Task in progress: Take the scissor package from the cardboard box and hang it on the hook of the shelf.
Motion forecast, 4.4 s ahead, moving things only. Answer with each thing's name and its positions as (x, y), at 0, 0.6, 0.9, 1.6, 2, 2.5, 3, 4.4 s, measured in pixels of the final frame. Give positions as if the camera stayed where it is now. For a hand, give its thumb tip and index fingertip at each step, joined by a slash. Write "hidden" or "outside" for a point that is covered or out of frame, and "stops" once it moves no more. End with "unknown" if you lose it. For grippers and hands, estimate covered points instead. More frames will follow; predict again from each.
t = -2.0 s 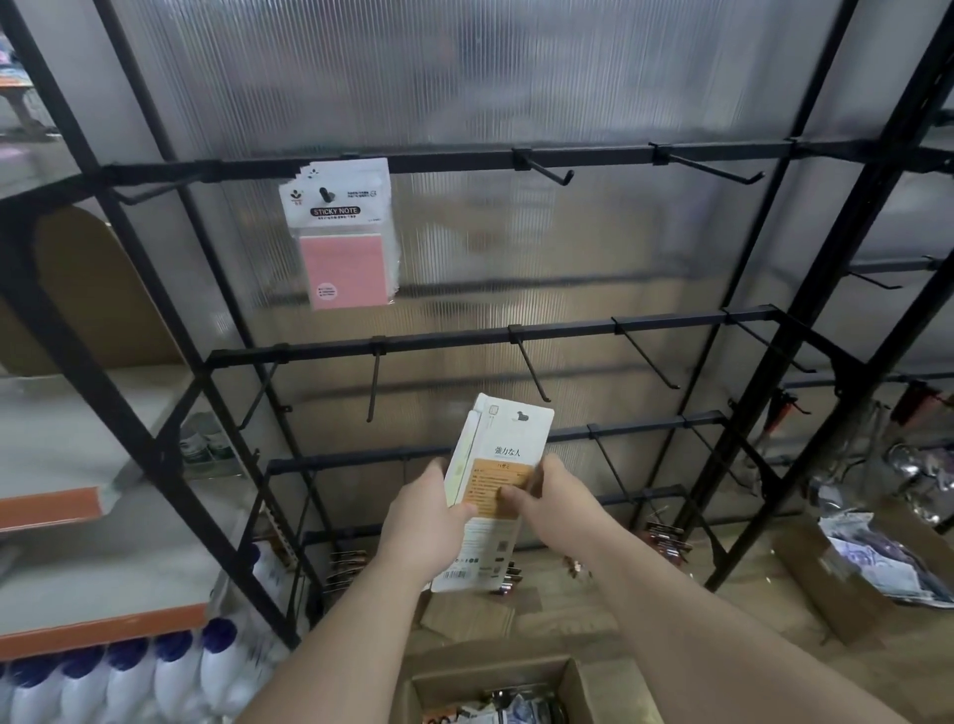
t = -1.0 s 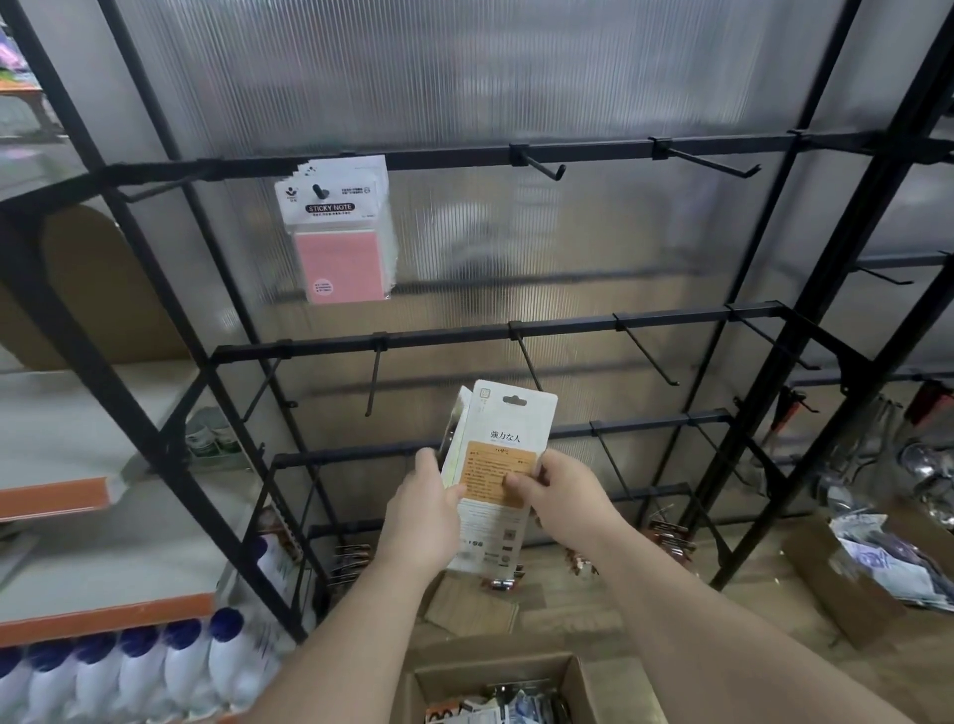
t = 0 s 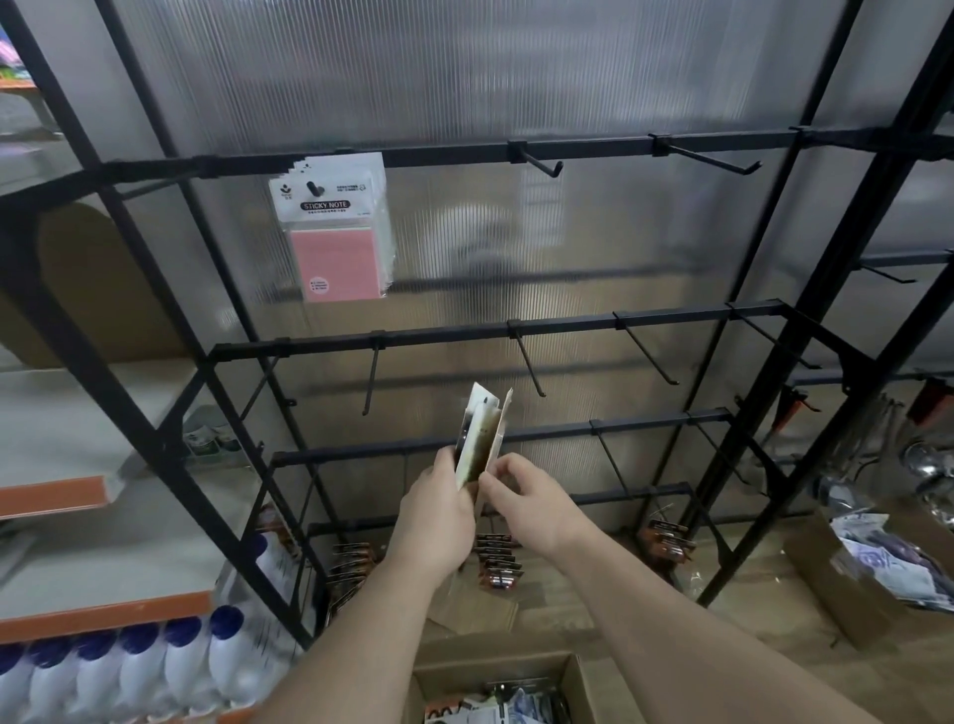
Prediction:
white scissor package: (493, 455) (491, 481) (497, 490) (510, 490) (531, 482) (567, 469) (576, 457) (529, 414)
green scissor package: (481, 440) (474, 444) (474, 439) (474, 436) (474, 434) (469, 416) (467, 412) (456, 397)
green scissor package: (468, 433) (467, 437) (467, 435) (469, 438) (465, 427) (461, 409) (459, 405) (449, 393)
left hand: (462, 478)/(459, 449) (467, 480)/(466, 449) (468, 477)/(467, 448) (459, 486)/(464, 473) (454, 473)/(451, 454) (454, 456)/(447, 434) (457, 452)/(447, 432) (444, 427)/(437, 414)
right hand: (480, 472)/(480, 488) (473, 476)/(499, 441) (476, 473)/(501, 452) (493, 475)/(524, 450) (527, 463)/(555, 454) (557, 450)/(584, 440) (553, 447)/(578, 437) (522, 410)/(542, 406)

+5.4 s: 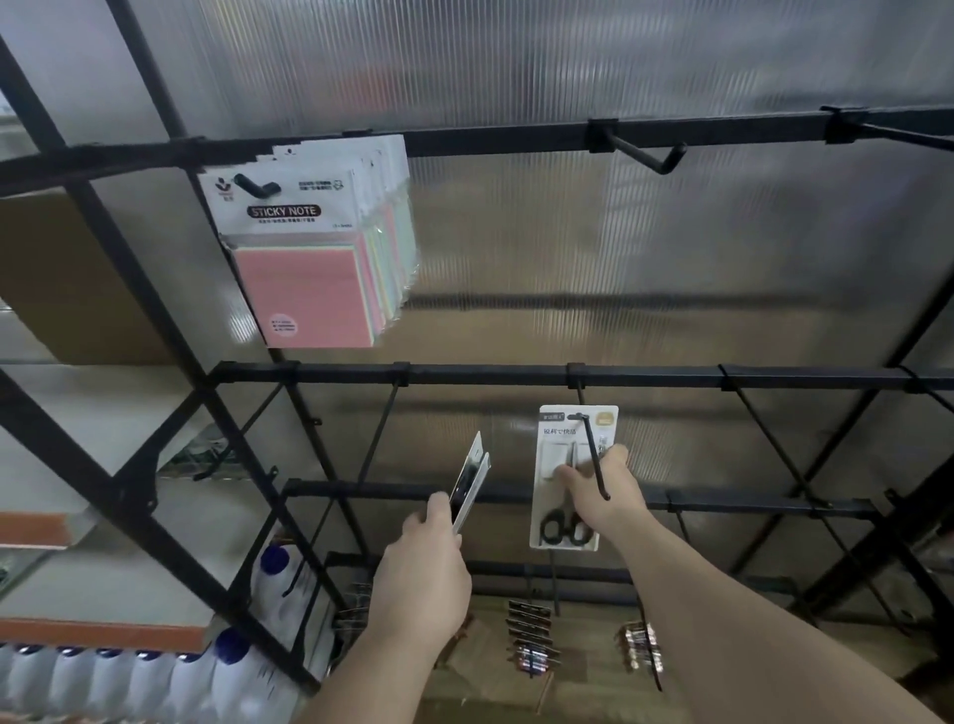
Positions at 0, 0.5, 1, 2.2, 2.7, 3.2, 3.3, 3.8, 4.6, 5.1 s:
white scissor package: (571, 476) (572, 473) (576, 465) (604, 514) stops
green scissor package: (473, 487) (474, 494) (475, 501) (508, 527) (533, 555) (542, 568) (546, 576) (538, 634) (540, 640) (581, 628)
green scissor package: (465, 479) (467, 486) (466, 493) (496, 517) (512, 540) (524, 540) (526, 538) (527, 552) (525, 562) (503, 542)
left hand: (454, 522)/(448, 507) (456, 527)/(449, 507) (456, 535)/(447, 514) (486, 576)/(476, 543) (488, 619)/(490, 579) (545, 638)/(522, 542) (561, 640)/(525, 539) (575, 649)/(522, 519) (506, 615)/(510, 523) (468, 615)/(477, 521)
right hand: (565, 469)/(593, 460) (568, 472)/(594, 462) (569, 476)/(594, 461) (537, 587)/(561, 547) (510, 585)/(507, 573) (539, 597)/(514, 607) (550, 599)/(515, 610) (563, 603)/(523, 617) (572, 600)/(541, 604) (601, 627)/(571, 595)

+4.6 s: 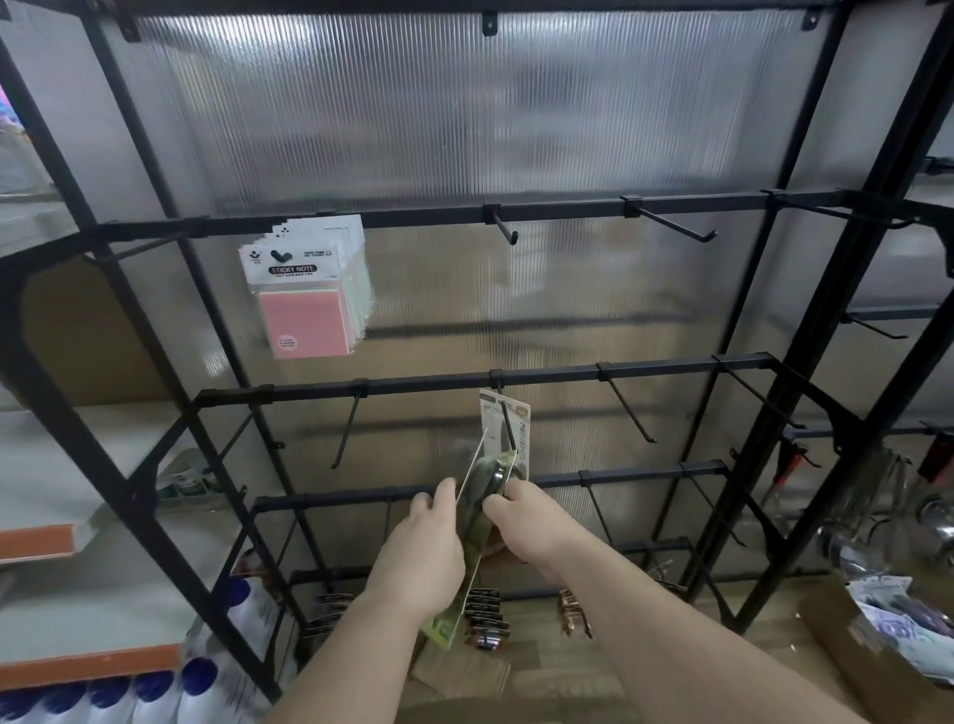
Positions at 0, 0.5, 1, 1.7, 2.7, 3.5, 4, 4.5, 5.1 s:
green scissor package: (473, 534) (501, 529) (515, 536) (525, 535) (508, 520) (483, 523) (513, 499) (554, 496) (649, 529)
green scissor package: (461, 488) (445, 477) (441, 479) (459, 476) (469, 517) (444, 523) (448, 517) (466, 520) (542, 514)
left hand: (450, 522)/(449, 466) (424, 525)/(427, 466) (420, 523)/(422, 467) (475, 508)/(451, 463) (463, 531)/(460, 542) (450, 516)/(441, 538) (457, 507)/(460, 518) (464, 516)/(465, 525) (532, 519)/(531, 523)
right hand: (491, 505)/(472, 513) (512, 525)/(493, 511) (526, 507)/(511, 488) (504, 511)/(492, 513) (485, 507)/(490, 505) (491, 490)/(510, 454) (529, 505)/(522, 523) (572, 499)/(559, 490) (670, 521)/(665, 534)

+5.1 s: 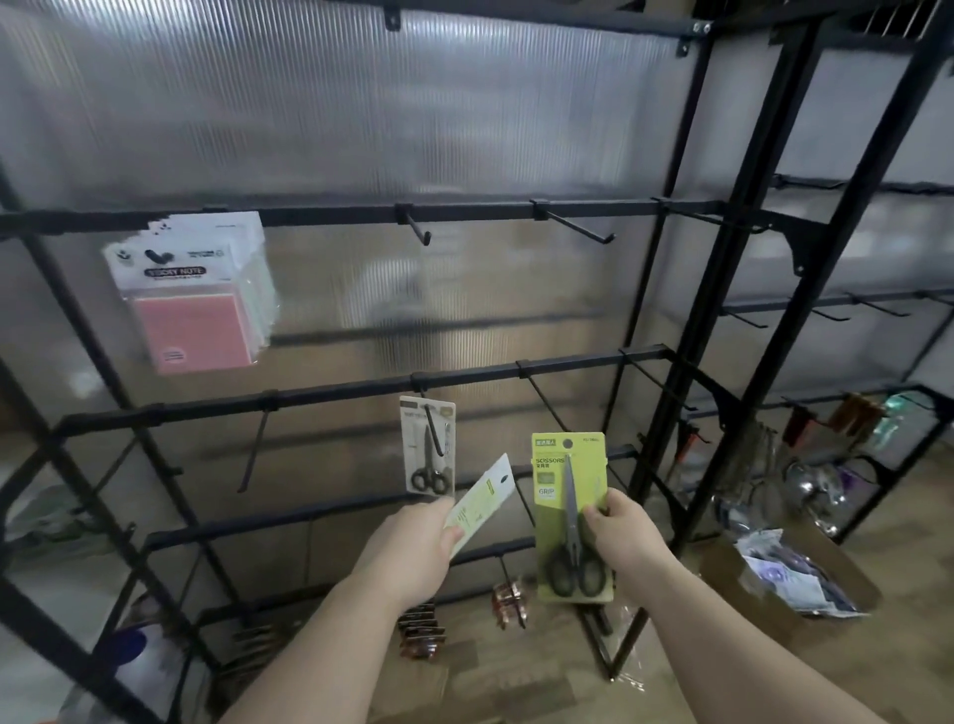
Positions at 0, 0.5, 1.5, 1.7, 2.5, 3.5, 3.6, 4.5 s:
green scissor package: (571, 517) (594, 495) (562, 465) (553, 459) (532, 424) (561, 408) stops
green scissor package: (470, 515) (521, 488) (526, 478) (517, 478) (499, 485) (539, 474) (538, 483) (586, 535)
left hand: (460, 522)/(459, 525) (498, 503)/(495, 509) (497, 500)/(494, 508) (491, 500)/(487, 507) (477, 505)/(472, 511) (498, 532)/(497, 489) (516, 539)/(504, 490) (513, 560)/(508, 567)
right hand: (589, 507)/(585, 520) (610, 481)/(601, 487) (574, 455)/(576, 465) (565, 449)/(563, 457) (540, 413)/(538, 422) (509, 482)/(492, 515) (508, 494)/(497, 518) (589, 504)/(574, 501)

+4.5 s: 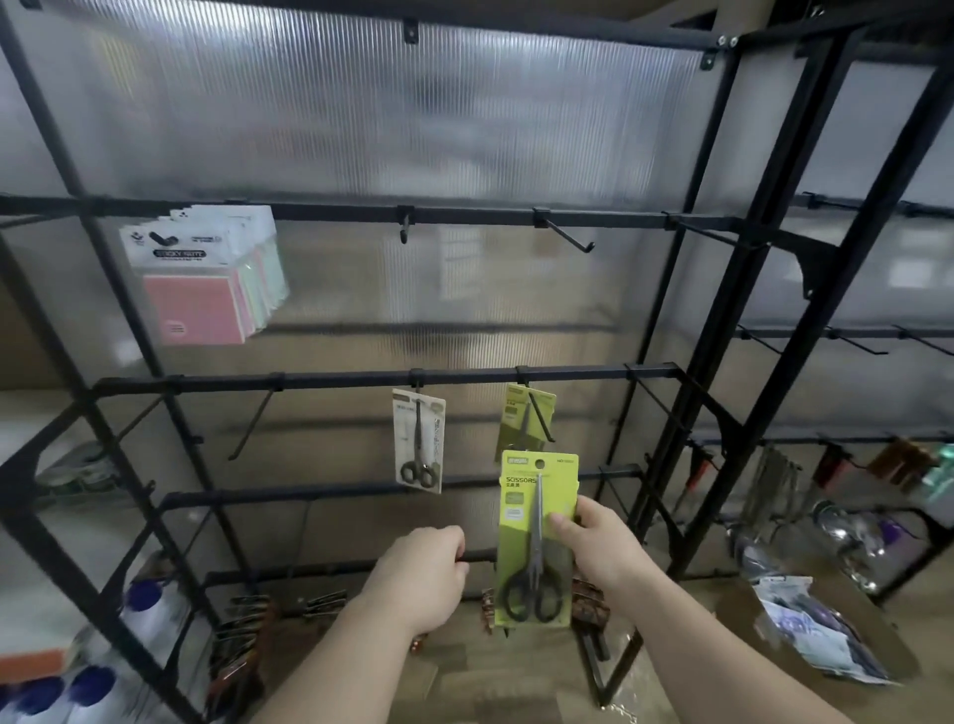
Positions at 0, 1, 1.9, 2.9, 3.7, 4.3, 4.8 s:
green scissor package: (535, 539) (547, 512) (528, 468) (526, 435) (538, 429) stops
left hand: (465, 555)/(460, 561) (439, 519)/(436, 528) (418, 506)/(408, 485) (401, 533)/(392, 508) (324, 558)/(320, 523) (272, 579)/(274, 543) (288, 619)/(285, 587)
right hand: (551, 511)/(537, 507) (565, 474)/(561, 479) (544, 447)/(542, 456) (544, 451)/(550, 458) (446, 559)/(467, 533) (392, 586)/(421, 556) (379, 625)/(403, 598)

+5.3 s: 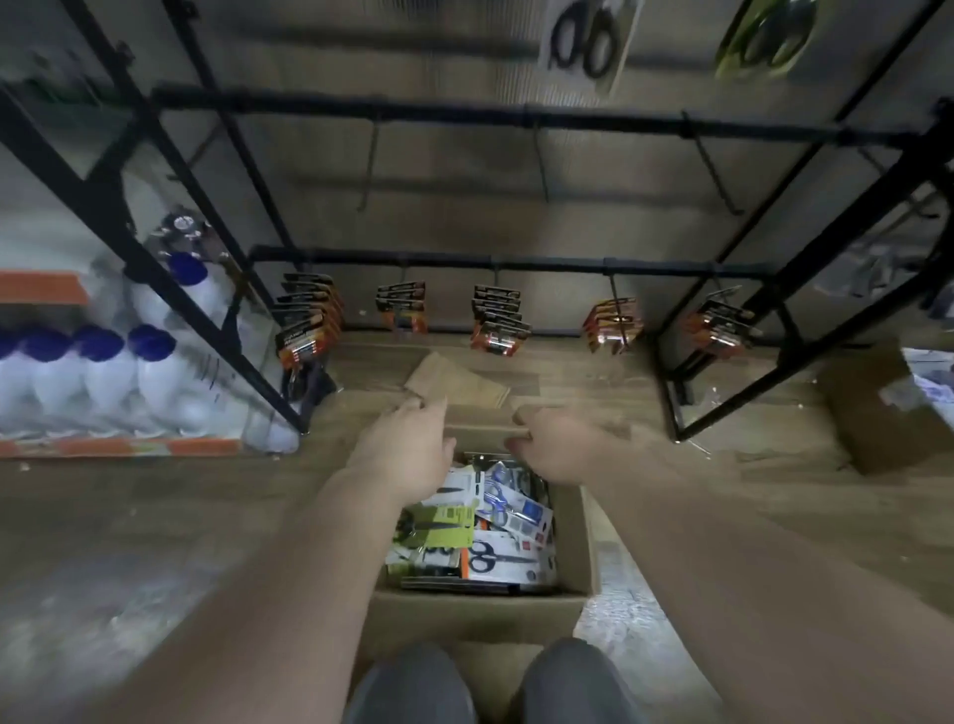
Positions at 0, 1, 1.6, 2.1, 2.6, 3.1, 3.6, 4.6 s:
green scissor package: (435, 525) (437, 530) (441, 546) (441, 546) (443, 542) (459, 519) (453, 511) (447, 524)
white scissor package: (450, 487) (428, 507) (434, 511) (447, 517) (453, 515) (448, 495) (436, 512) (450, 526)
left hand: (451, 435)/(441, 410) (424, 539)/(417, 505) (412, 556)/(421, 502) (421, 548)/(418, 500) (429, 536)/(423, 483) (443, 498)/(432, 465) (441, 480)/(437, 486) (434, 504)/(424, 489)
right hand: (509, 440)/(522, 432) (438, 518)/(448, 470) (439, 524)/(456, 483) (452, 504)/(460, 481) (461, 497)/(466, 479) (458, 500)/(459, 499) (454, 492)/(451, 491) (456, 509)/(462, 516)

